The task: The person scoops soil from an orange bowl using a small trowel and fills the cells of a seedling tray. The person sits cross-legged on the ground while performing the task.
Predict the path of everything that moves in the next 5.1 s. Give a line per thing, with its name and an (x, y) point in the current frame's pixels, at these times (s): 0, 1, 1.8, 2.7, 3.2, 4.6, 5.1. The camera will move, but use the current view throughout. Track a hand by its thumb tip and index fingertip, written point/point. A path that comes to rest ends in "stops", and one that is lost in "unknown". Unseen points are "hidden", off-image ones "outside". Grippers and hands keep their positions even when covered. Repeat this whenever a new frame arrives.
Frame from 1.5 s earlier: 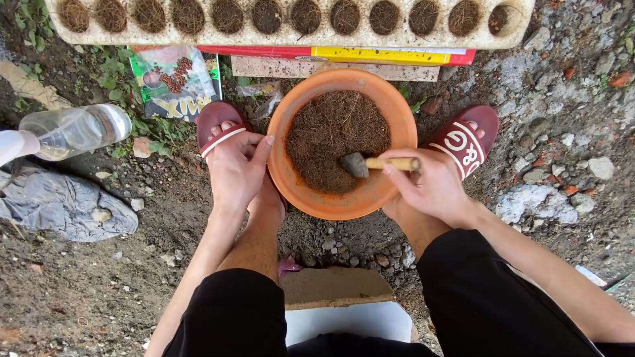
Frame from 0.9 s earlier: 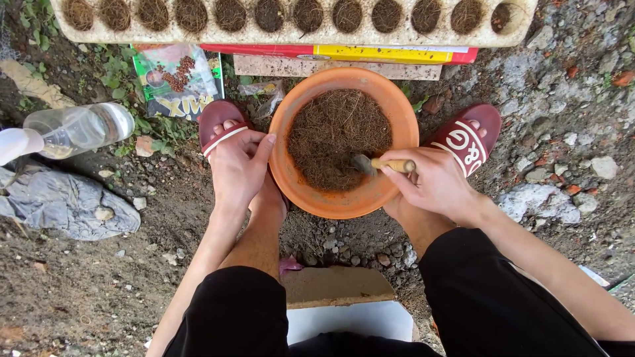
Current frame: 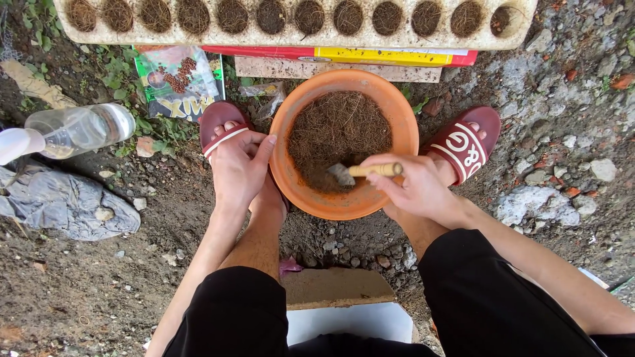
small trowel with wooden handle: (361, 172) (372, 168) (381, 165) (374, 186) (367, 194) (380, 162) (362, 179)
right hand: (373, 175)/(362, 167) (384, 172)/(375, 161) (397, 171)/(387, 160) (383, 201)/(368, 193) (379, 208)/(360, 198) (383, 168)/(377, 160) (375, 188)/(359, 180)

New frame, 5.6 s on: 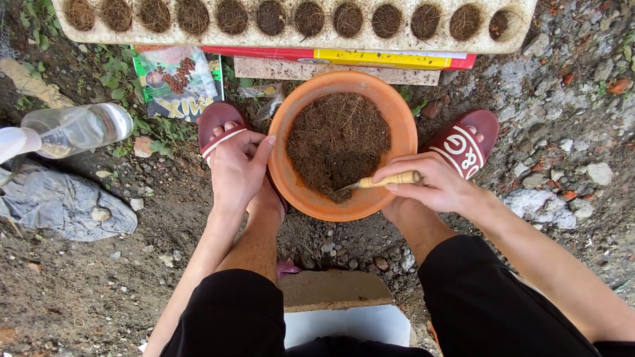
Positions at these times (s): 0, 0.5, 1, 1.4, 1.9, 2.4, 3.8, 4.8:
small trowel with wooden handle: (372, 182) (380, 177) (503, 110) (620, 55) outside (600, 65) (588, 83) (551, 89)
left hand: (272, 139)/(270, 141) (272, 140)/(272, 142) (278, 138)/(277, 144) (279, 139)/(278, 143) (279, 137)/(278, 142) (277, 146)/(280, 144) (283, 137)/(282, 141) (284, 137)/(281, 142)
right hand: (392, 186)/(371, 180) (410, 167)/(390, 164) (546, 120)/(527, 110) outside outside (609, 101)/(619, 77) (565, 135)/(601, 98) (525, 132)/(549, 110)

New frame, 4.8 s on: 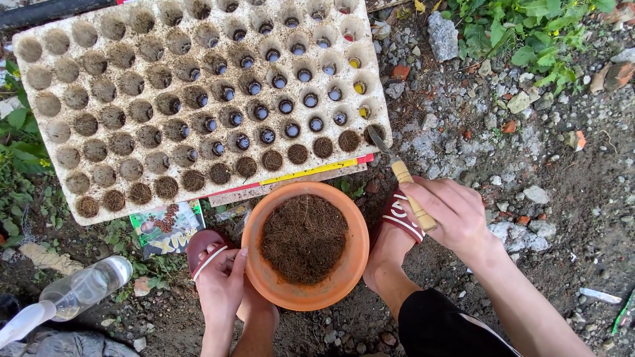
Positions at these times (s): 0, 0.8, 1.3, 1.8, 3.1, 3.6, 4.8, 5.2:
small trowel with wooden handle: (401, 173) (450, 146) (464, 158) (353, 237) (331, 251) (318, 260) (315, 269) (334, 248)
left hand: (244, 249)/(244, 253) (242, 251)/(243, 254) (241, 249)/(243, 256) (241, 252)/(241, 254) (239, 255)/(238, 273) stops
right hand: (401, 203)/(404, 187) (497, 142)/(471, 143) (511, 162)/(502, 170) (363, 245)/(356, 239) (338, 245)/(333, 245) (329, 259)/(321, 254) (334, 267)/(318, 261) (358, 231)/(345, 234)

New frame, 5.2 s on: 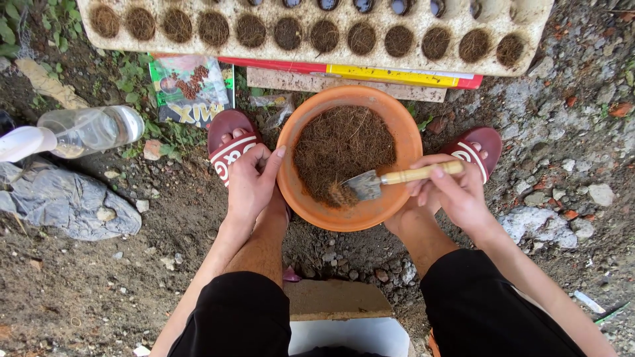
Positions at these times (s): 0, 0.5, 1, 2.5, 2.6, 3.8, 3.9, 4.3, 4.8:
small trowel with wooden handle: (393, 178) outside outside outside (605, 83) outside outside outside outside
left hand: (280, 149)/(271, 174) (287, 152)/(272, 176) (288, 152)/(275, 177) (289, 151)/(275, 177) (291, 152)/(274, 175) (535, 109)/(546, 23) (526, 112)/(555, 15) (502, 90)/(499, 38) (526, 108)/(537, 26)
right hand: (433, 168)/(410, 167) outside outside (626, 145)/outside (593, 135)/(612, 110) outside outside outside (601, 76)/(607, 61)

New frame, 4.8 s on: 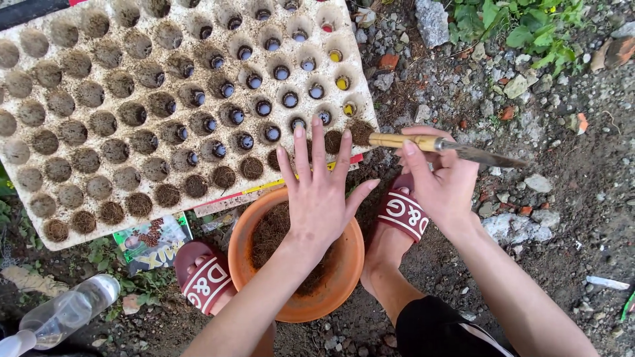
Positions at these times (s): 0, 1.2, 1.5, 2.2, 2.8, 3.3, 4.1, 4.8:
small trowel with wooden handle: (442, 145) (419, 132) (417, 127) (404, 133) (405, 136) (446, 112) (417, 131) (405, 125)
left hand: (378, 178)/(347, 130) (375, 177)/(360, 133) (379, 180)/(356, 125) (332, 188)/(334, 172) (204, 298)/(226, 310) (227, 291)/(232, 307) (237, 290)/(235, 306) (235, 292)/(235, 306)
right hand: (407, 144)/(406, 132) (385, 132)/(387, 117) (383, 129)/(382, 118) (374, 134)/(377, 129) (373, 134)/(375, 124) (407, 116)/(403, 114) (391, 128)/(391, 124) (377, 129)/(375, 130)

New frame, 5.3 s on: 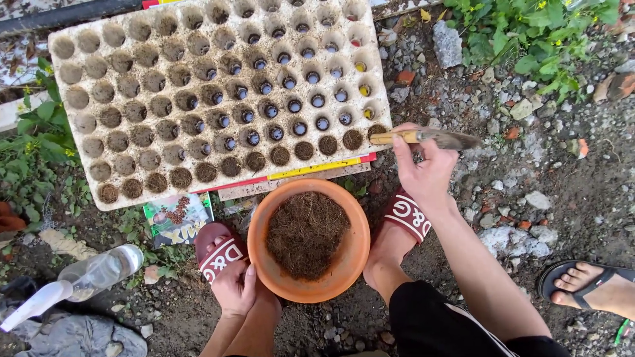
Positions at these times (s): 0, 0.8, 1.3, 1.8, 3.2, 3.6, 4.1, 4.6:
small trowel with wooden handle: (420, 137) (416, 125) (415, 136) (425, 132) (419, 134) (414, 128) (439, 145) (368, 226)
left hand: (250, 266)/(248, 282) (250, 266)/(247, 280) (250, 267)/(248, 280) (226, 268)/(224, 257) (203, 286)/(186, 278) (195, 288)/(175, 278) (205, 288)/(164, 279) (223, 267)/(220, 263)
right hand: (395, 135)/(392, 134) (395, 127)/(394, 129) (396, 134)/(391, 137) (400, 125)/(396, 125) (385, 133)/(383, 128) (383, 133)/(383, 127) (395, 138)/(387, 136) (390, 248)/(388, 255)

